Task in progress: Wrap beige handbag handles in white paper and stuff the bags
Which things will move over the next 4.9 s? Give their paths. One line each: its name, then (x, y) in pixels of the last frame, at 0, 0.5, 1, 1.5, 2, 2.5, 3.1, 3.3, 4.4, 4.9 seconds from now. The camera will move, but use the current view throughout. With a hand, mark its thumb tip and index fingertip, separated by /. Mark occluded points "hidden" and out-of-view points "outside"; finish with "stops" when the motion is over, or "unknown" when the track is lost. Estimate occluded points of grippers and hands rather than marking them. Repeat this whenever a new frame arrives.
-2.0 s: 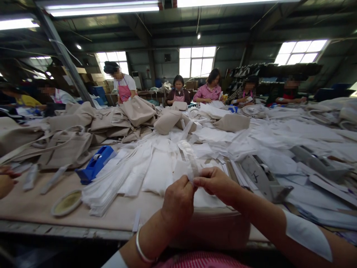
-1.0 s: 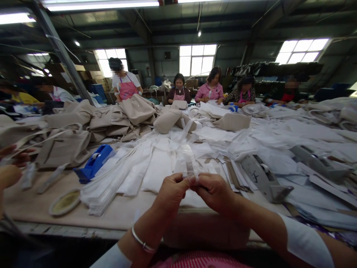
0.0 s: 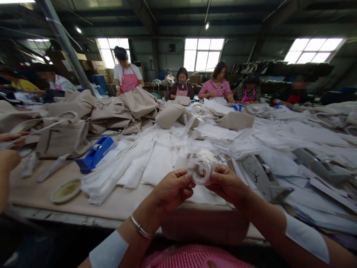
beige handbag with wrapped straps: (204, 209) (204, 209) (204, 210) (205, 209) (208, 209) (204, 201) (196, 191) (195, 190) (196, 191) (195, 171)
left hand: (194, 176)/(196, 178) (197, 177)/(195, 176) (194, 172)/(198, 173) (189, 172)/(189, 174) (198, 174)/(193, 184) (194, 169)/(190, 176) (188, 171)/(183, 175) (186, 160)/(180, 167) (181, 163)/(176, 170) (176, 158)/(174, 157)
right hand: (211, 176)/(207, 179) (204, 179)/(201, 183) (206, 178)/(202, 182) (198, 178)/(197, 180) (199, 180)/(205, 187) (191, 173)/(196, 179) (189, 160)/(194, 164) (185, 168)/(190, 171) (187, 160)/(192, 164) unknown

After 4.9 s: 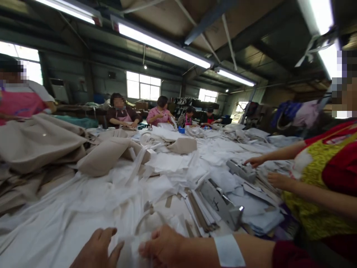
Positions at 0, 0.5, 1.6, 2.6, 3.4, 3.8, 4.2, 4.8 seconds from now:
beige handbag with wrapped straps: (156, 249) (160, 246) outside outside outside outside outside outside

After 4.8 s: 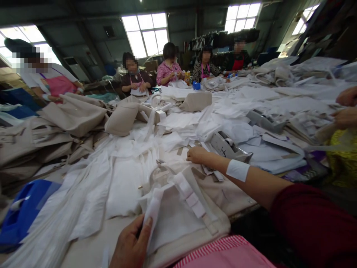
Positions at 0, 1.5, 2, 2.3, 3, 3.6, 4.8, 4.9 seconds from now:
beige handbag with wrapped straps: (180, 220) (179, 221) (179, 219) (179, 218) (179, 219) (177, 233) (172, 235) (168, 242)
white and brown paper strip: hidden hidden (204, 173) (196, 169) (232, 174) (181, 219) (165, 229) (155, 236)
left hand: (153, 219)/(155, 219) (150, 221)/(153, 218) (150, 220)/(152, 219) (150, 220)/(153, 219) (150, 220)/(152, 218) (140, 222)/(147, 219) (138, 229)/(128, 209) (138, 230)/(126, 210)
right hand: (188, 162)/(190, 160) (210, 161)/(209, 164) (216, 181)/(214, 177) (199, 174)/(200, 172) (215, 156)/(215, 156) (157, 224)/(162, 227) (150, 228)/(149, 234) (146, 237)/(142, 239)

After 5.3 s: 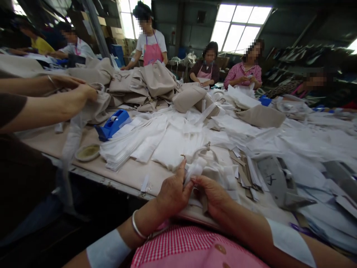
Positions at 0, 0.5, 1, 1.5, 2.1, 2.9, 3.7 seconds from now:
beige handbag with wrapped straps: (205, 195) (207, 198) (210, 200) (208, 200) (210, 201) (213, 201) (210, 204)
white and brown paper strip: (202, 197) (203, 197) (203, 191) (196, 187) (188, 182) stops
left hand: (191, 181)/(183, 160) (193, 184)/(191, 179) (193, 183)/(191, 186) (191, 181)/(190, 184) (193, 184)/(189, 189) (193, 188)/(192, 190) (193, 187)/(189, 196)
right hand: (191, 179)/(190, 178) (193, 178)/(191, 175) (198, 185)/(200, 192) (198, 189)/(195, 186) (191, 179)/(188, 184) (191, 179)/(189, 182) (194, 195)/(193, 188)

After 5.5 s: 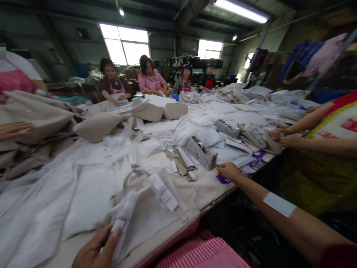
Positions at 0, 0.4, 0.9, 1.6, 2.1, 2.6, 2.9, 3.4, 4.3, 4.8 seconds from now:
beige handbag with wrapped straps: (153, 220) (152, 229) (141, 237) (146, 234) (141, 243) (153, 229) (152, 224) (156, 219) (156, 221) (80, 232)
white and brown paper strip: (118, 226) (119, 228) (115, 232) (118, 233) (110, 234) (117, 225) (110, 225) (119, 219) (120, 212) (92, 185)
left hand: (119, 227)/(120, 224) (119, 230)/(123, 230) (116, 236)/(118, 239) (116, 239)/(120, 240) (106, 235)/(123, 234) (125, 230)/(118, 225) (115, 220)/(122, 214) (110, 211)/(112, 200) unknown
right hand: (217, 167)/(220, 171) (130, 225)/(135, 230) (118, 229)/(125, 236) (121, 235)/(129, 237) (112, 236)/(125, 237) (155, 193)/(156, 169) (158, 196)/(156, 193) (164, 173)/(162, 164) (176, 191)/(172, 191) (175, 175)/(169, 176)

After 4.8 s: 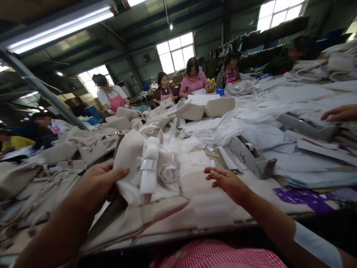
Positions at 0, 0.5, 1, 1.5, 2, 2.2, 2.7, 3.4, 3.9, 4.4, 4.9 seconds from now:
beige handbag with wrapped straps: (142, 190) (180, 184) (179, 193) (194, 206) (193, 200) (190, 203) (188, 207) (184, 205) (190, 200) (189, 198) (195, 200)
left hand: (136, 166)/(133, 172) (156, 169)/(153, 166) (155, 181)/(155, 178) (172, 186)/(171, 185) (168, 183)/(169, 184) (157, 190)/(160, 195) (163, 227)/(158, 215) (159, 228)/(156, 217) (157, 212)/(163, 212) (168, 175)/(169, 180) (179, 179)/(190, 173)
right hand: (209, 172)/(204, 171) (221, 172)/(212, 174) (202, 185)/(197, 179) (191, 185)/(189, 177) (194, 141)/(196, 136) (179, 166)/(177, 156) (168, 177)/(167, 173) (163, 166)/(170, 165) (165, 166)/(171, 167) (180, 172)/(181, 159) (199, 191)/(201, 169)

